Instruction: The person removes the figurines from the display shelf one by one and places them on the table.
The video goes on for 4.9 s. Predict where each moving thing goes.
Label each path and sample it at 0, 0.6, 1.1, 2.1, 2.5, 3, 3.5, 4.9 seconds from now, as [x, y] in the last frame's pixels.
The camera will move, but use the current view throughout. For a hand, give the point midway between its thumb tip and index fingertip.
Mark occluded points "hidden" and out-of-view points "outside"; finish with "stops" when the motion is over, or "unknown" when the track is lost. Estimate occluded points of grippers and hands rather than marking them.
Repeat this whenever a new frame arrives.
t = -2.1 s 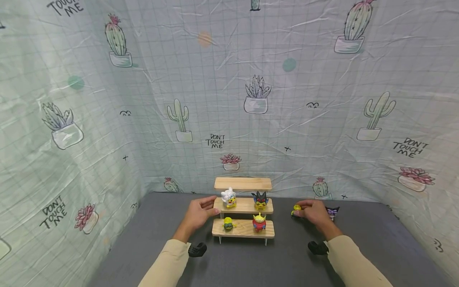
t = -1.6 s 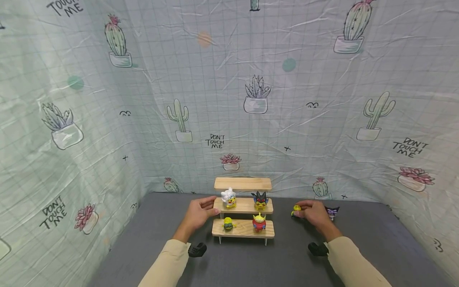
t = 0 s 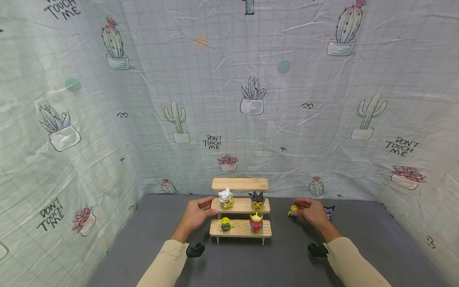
black-hooded yellow Pikachu figurine: [257, 200] [257, 200] [257, 200] [256, 200] [256, 200] [258, 201] [262, 201] [275, 205]
right hand: [292, 208] [288, 203] [277, 202] [254, 200] [253, 201] [255, 201] [259, 201] [274, 205]

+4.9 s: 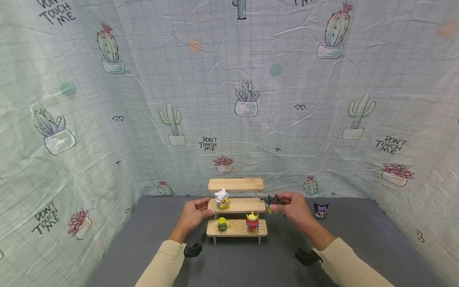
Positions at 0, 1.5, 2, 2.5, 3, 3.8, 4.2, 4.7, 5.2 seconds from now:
black-hooded yellow Pikachu figurine: [271, 204] [289, 213] [294, 215] [299, 217] [305, 220] [312, 223] [315, 224] [319, 224] [322, 226]
right hand: [270, 205] [287, 213] [292, 216] [298, 218] [305, 220] [311, 224] [315, 225] [318, 225] [322, 227]

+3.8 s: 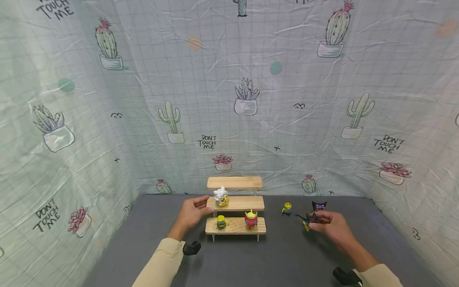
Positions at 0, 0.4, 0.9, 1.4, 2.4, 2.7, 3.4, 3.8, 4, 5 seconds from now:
black-hooded yellow Pikachu figurine: [310, 221] [313, 222] [317, 222] [319, 223] [325, 223] stops
right hand: [309, 222] [313, 223] [316, 223] [319, 225] [324, 224] stops

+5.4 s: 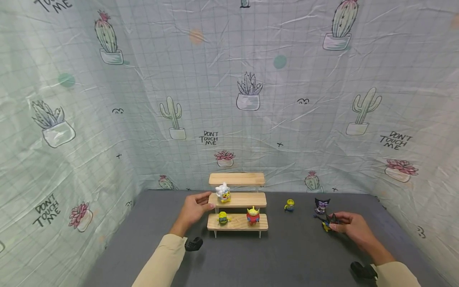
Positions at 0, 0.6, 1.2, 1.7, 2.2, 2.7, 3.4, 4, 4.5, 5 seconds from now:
right hand: [329, 223] [330, 220] [337, 208] [330, 204] [320, 204] [310, 203] [297, 202] [284, 199] [275, 196] [264, 193]

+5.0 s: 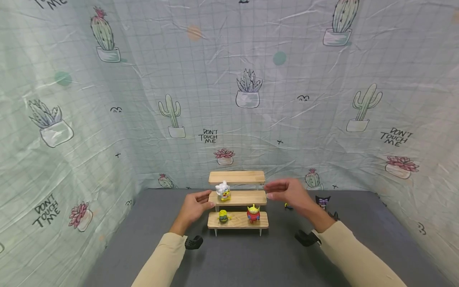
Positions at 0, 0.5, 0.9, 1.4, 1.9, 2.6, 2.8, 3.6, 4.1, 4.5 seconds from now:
white-hooded yellow Pikachu figurine: [223, 191] [223, 191] [223, 191] [223, 191] [223, 191] [223, 192] [224, 192] [231, 191] [237, 190] [242, 191]
right hand: [265, 191] [255, 189] [245, 187] [233, 185] [222, 186] [219, 189] [220, 190] [227, 188] [234, 188] [239, 188]

